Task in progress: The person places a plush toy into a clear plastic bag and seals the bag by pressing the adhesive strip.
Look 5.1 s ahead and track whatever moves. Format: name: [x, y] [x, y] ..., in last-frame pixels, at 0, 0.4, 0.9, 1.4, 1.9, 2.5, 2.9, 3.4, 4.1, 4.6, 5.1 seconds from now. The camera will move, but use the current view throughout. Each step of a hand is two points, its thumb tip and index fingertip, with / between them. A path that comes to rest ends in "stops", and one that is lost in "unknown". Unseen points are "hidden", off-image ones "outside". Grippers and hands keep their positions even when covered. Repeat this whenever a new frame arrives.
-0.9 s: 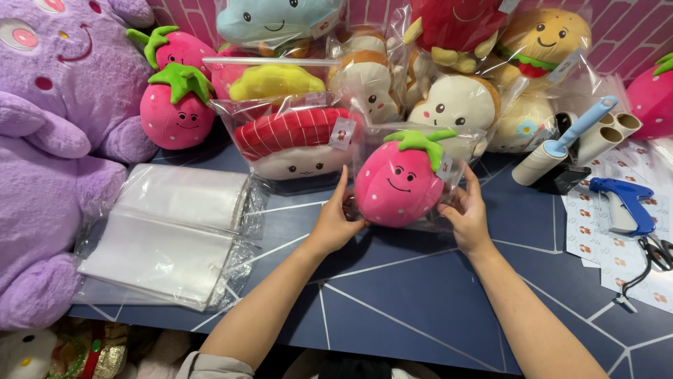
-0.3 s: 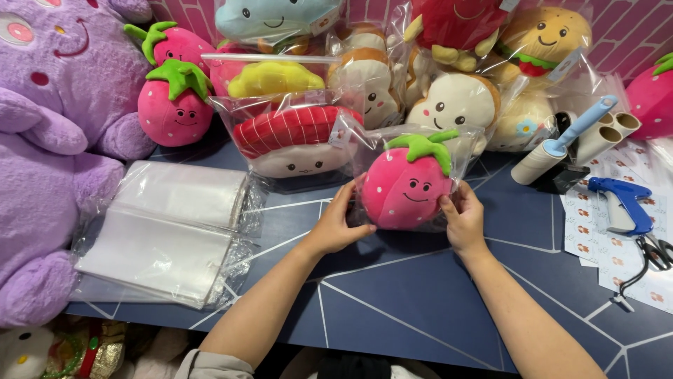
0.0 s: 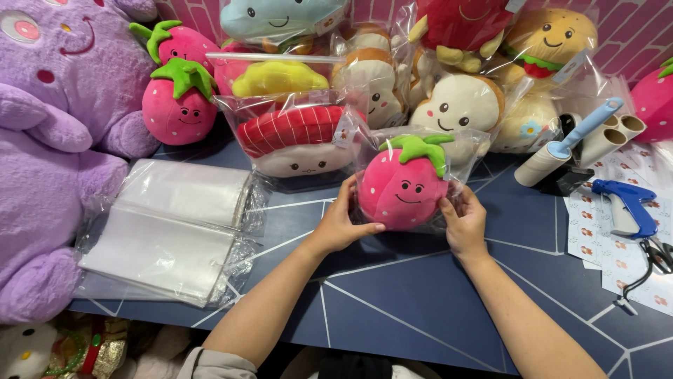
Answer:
pink strawberry plush in clear bag: [403, 187] [404, 185] [406, 183] [414, 80] outside outside outside outside outside [116, 117] [157, 136]
left hand: [387, 231]/[366, 170] [386, 224]/[359, 170] [386, 231]/[362, 172] [381, 146]/[353, 77] [345, 48]/outside [347, 40]/outside [359, 38]/outside [355, 20]/outside [320, 9]/outside [139, 151]/[107, 108] [185, 151]/[162, 131]
right hand: [440, 196]/[446, 182] [444, 193]/[439, 178] [430, 208]/[443, 174] [441, 121]/[470, 106] [401, 38]/outside [400, 46]/[418, 16] [401, 48]/[405, 30] [398, 39]/[414, 7] [382, 36]/outside [221, 189]/[210, 155] [236, 186]/[239, 150]

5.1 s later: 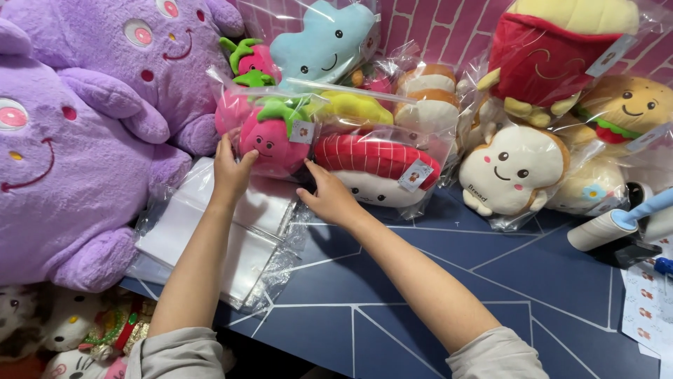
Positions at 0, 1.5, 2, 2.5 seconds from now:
pink strawberry plush in clear bag: [273, 139] [376, 144] stops
blue cloud plush in clear bag: [321, 47] [354, 51] [409, 15] [441, 46]
left hand: [257, 152]/[240, 131] [323, 57]/[263, 15] [350, 4]/outside [399, 52]/outside
right hand: [298, 193]/[306, 159] [488, 213]/[480, 214] [487, 216]/[480, 218] [487, 218]/[479, 220]

